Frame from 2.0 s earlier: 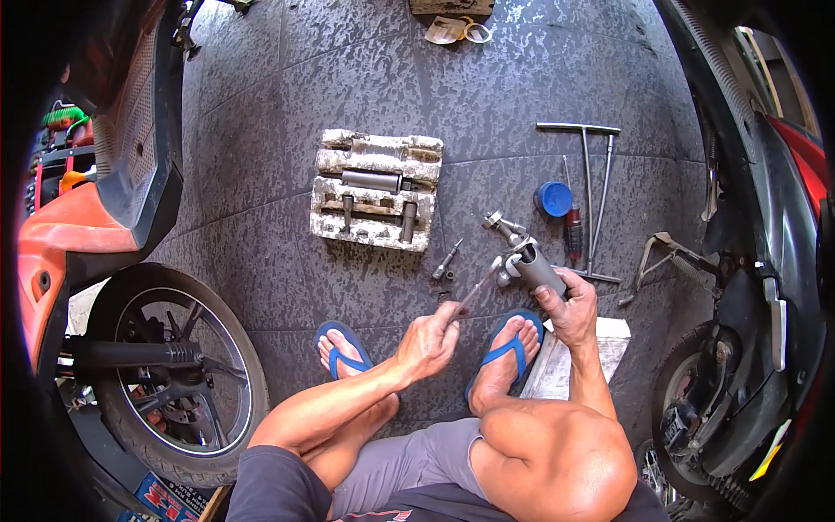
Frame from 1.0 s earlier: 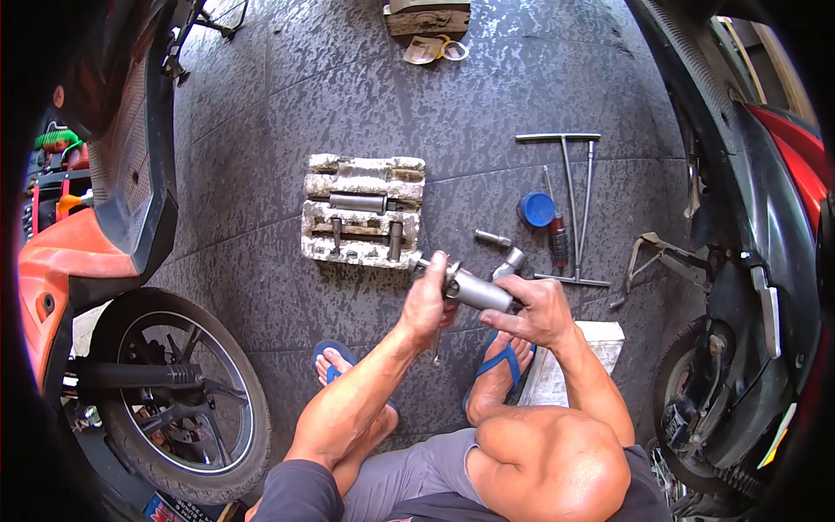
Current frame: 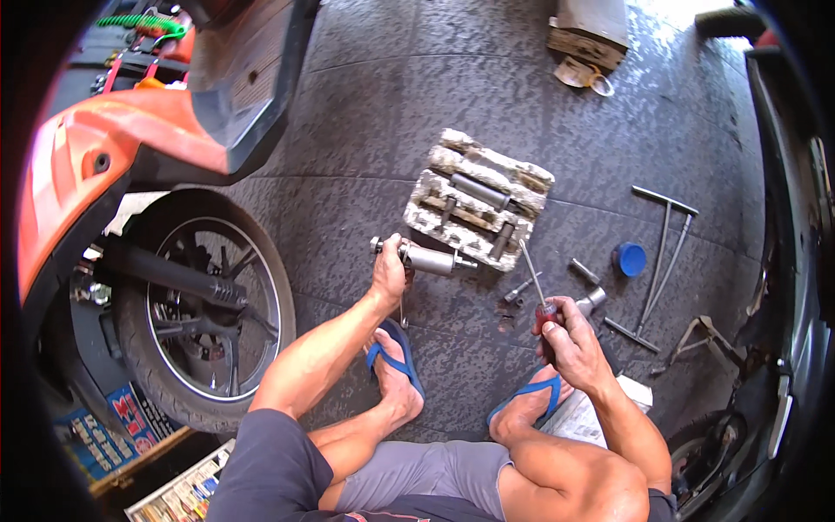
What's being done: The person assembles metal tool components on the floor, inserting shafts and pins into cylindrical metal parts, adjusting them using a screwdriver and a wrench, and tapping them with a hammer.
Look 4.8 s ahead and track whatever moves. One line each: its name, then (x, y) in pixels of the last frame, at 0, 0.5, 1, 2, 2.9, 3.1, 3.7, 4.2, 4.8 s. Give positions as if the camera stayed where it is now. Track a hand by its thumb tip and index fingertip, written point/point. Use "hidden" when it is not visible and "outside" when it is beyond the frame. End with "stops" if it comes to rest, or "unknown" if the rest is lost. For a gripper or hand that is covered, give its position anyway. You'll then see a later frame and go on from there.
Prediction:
cylindrical metal bearing puller: (428, 260) (406, 272) (426, 274) (433, 282) (435, 275) (430, 278) (414, 265) (426, 263) (414, 252)
steel wrench: (402, 307) hidden hidden hidden hidden hidden (391, 289) (388, 299) (383, 298)
red and black screwdriver: (545, 311) (483, 300) (487, 287) (486, 319) (479, 283) (468, 287) (468, 284) (475, 273) (450, 302)
ball bearing on collet shaft: (377, 244) (354, 262) (379, 256) (384, 262) (389, 259) (386, 259) (379, 250) hidden hidden
left hand: (393, 232)/(416, 248) (370, 251)/(392, 264) (394, 245)/(410, 263) (387, 249)/(427, 265) (395, 247)/(416, 278) (396, 246)/(412, 277) (384, 242)/(391, 259) (434, 273)/(419, 257) (421, 261)/(404, 251)
right hand: (546, 322)/(542, 304) (484, 314)/(490, 289) (466, 299)/(485, 286) (461, 295)/(462, 296) (469, 292)/(469, 278) (464, 297)/(463, 283) (449, 284)/(448, 274) (457, 275)/(464, 264) (444, 311)/(451, 292)

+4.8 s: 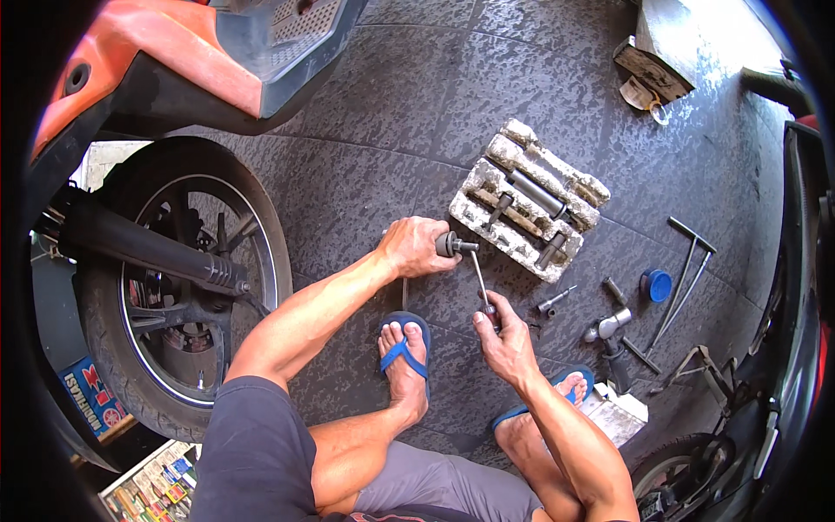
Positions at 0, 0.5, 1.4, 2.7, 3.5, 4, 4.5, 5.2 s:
cylindrical metal bearing puller: (446, 244) (430, 235) (400, 241) (364, 265) (363, 266) (358, 299) (386, 287) (409, 227)
steel wrench: (404, 290) (397, 292) (384, 294) (375, 308) (377, 308) hidden hidden (389, 295)
red and black screwdriver: (487, 305) (458, 293) (446, 276) (419, 279) (425, 282) (415, 293) (412, 226) (424, 294)
left hand: (453, 254)/(435, 241) (444, 238)/(422, 235) (414, 254)/(404, 248) (377, 260)/(374, 255) (376, 261)/(371, 261) (369, 295)/(363, 292) (395, 283)/(387, 276) (428, 226)/(419, 220)
right hand: (477, 314)/(484, 293) (447, 292)/(457, 282) (439, 271)/(451, 279) (417, 278)/(426, 275) (458, 260)/(438, 268) (424, 257)/(431, 270) (396, 194)/(405, 199) (402, 316)/(407, 288)

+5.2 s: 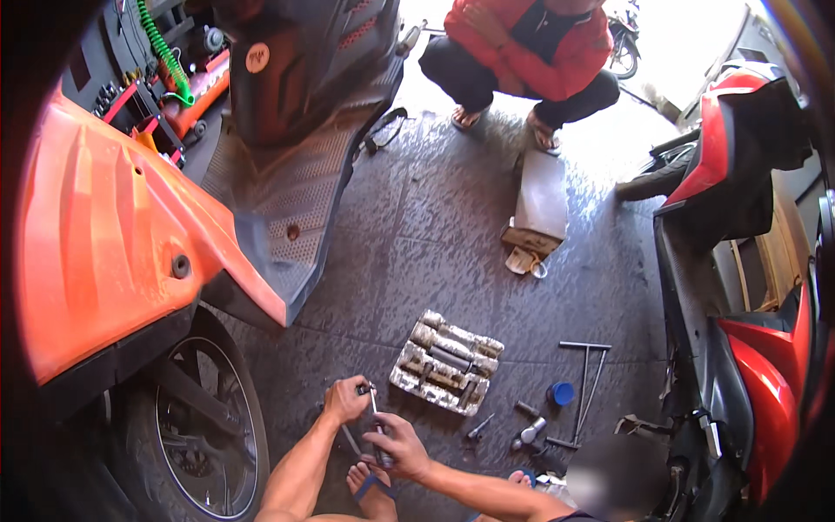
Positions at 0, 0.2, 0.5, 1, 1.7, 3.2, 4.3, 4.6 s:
cylindrical metal bearing puller: (360, 389) (366, 381) (368, 401) (370, 406) (383, 394) (385, 384) (399, 386) (403, 388)
steel wrench: (351, 440) (354, 436) (357, 446) hidden hidden (359, 409) stops
red and black screwdriver: (381, 433) (395, 422) (409, 410) (421, 385) (429, 443) (442, 463) stops
ball bearing on collet shaft: hidden hidden hidden (342, 392) (353, 395) (354, 355) (370, 351) (376, 352)
left hand: (375, 387)/(367, 383) (380, 379)/(374, 374) (382, 399)/(377, 394) (391, 417)/(394, 408) (416, 386)/(405, 380) (357, 359)/(367, 354) (374, 353)/(383, 351) (381, 355)/(389, 352)
right hand: (367, 451)/(368, 430) (388, 434)/(392, 410) (435, 398)/(405, 403) (407, 370)/(411, 378) (415, 445)/(421, 440) (417, 393)/(412, 403) (434, 399)/(426, 412) (439, 402)/(432, 410)

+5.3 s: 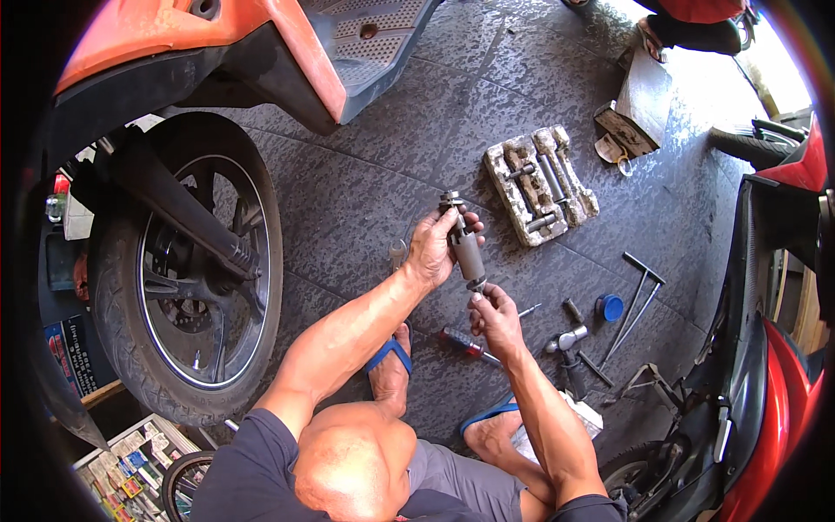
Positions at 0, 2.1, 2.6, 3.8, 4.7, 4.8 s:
cylindrical metal bearing puller: (467, 254) (474, 293) stops
ball-peen hammer: (570, 352) (570, 352) (570, 352) (570, 352) (595, 336) (638, 386)
ball bearing on collet shaft: (451, 201) (490, 258) (493, 274) (477, 276) (484, 289) (496, 288)
left hand: (451, 204)/(462, 204) (466, 262)/(478, 241) (479, 266)/(490, 262) (473, 283)/(500, 269) (507, 304)/(492, 289) (520, 303)/(504, 287)
right hand: (480, 291)/(477, 289) (481, 264)/(496, 247) (487, 286)/(495, 254) (485, 292)/(493, 253) (579, 371)/(585, 363) (584, 381)/(591, 369)

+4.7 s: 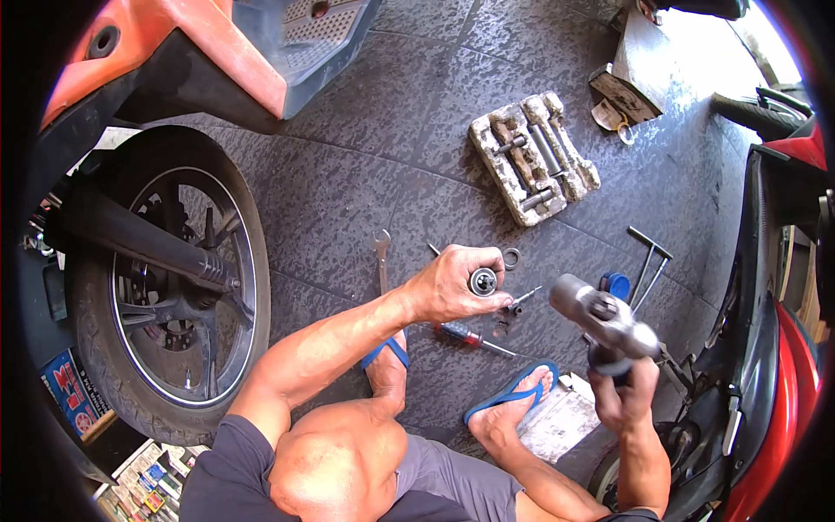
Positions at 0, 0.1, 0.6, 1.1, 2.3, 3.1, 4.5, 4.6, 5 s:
ball-peen hammer: (605, 329) (650, 390) (584, 322) (594, 304) (611, 317) (623, 306) (614, 326) (589, 318) (592, 305)
ball bearing on collet shaft: (483, 281) (496, 280) (506, 283) (503, 267) (566, 280) (572, 280) (552, 300) (555, 300) (553, 282)
left hand: (508, 297)/(491, 281) (523, 296)/(504, 279) (527, 296)/(515, 277) (523, 284)/(512, 266) (578, 287)/(570, 275) (581, 289)/(578, 276) (560, 313)/(553, 295) (561, 313)/(555, 296) (555, 258)/(567, 269)
right hand: (588, 368)/(594, 359) (591, 384)/(600, 372) (566, 361)/(575, 349) (590, 348)/(603, 334) (589, 342)/(597, 339) (599, 332)/(603, 331) (588, 349)/(597, 345) (578, 345)/(587, 343) (582, 336)/(599, 321)

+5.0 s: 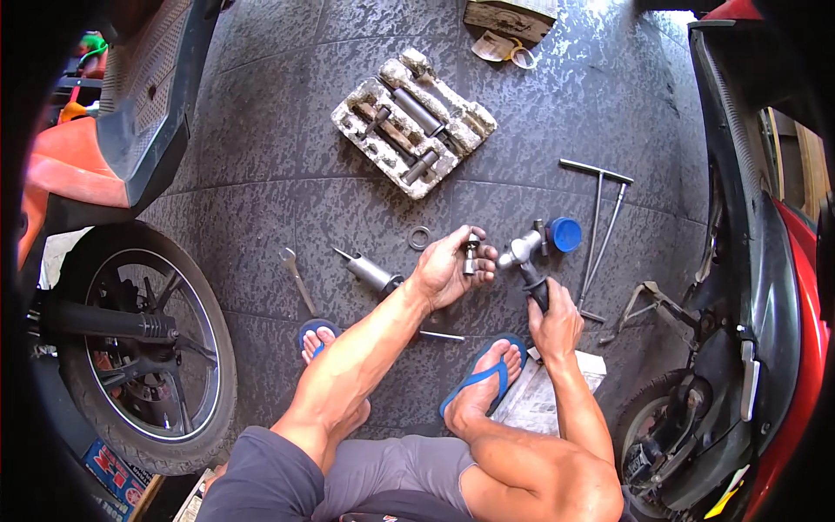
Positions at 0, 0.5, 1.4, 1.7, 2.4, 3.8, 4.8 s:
red and black screwdriver: (432, 334) (432, 334) (392, 332) (408, 336) (526, 263) (497, 257) (540, 280)
ball-peen hammer: (527, 264) (530, 274) (530, 274) (530, 274) (530, 274) (685, 317) (581, 284)
ball bearing on collet shaft: (471, 251) (476, 249) (456, 234) (464, 240) (458, 241) hidden (469, 284)
left hand: (465, 223)/(484, 231) (463, 228)/(482, 230) (469, 242)/(458, 215) (478, 247)/(472, 224) (471, 241)/(466, 226) (483, 235)/(476, 231) (506, 293)/(490, 264)
right hand: (535, 299)/(551, 277) (482, 269)/(490, 255) (415, 347)/(412, 320) (421, 339)/(420, 324) (518, 266)/(542, 236) (630, 364)/(621, 330) (559, 266)/(537, 262)

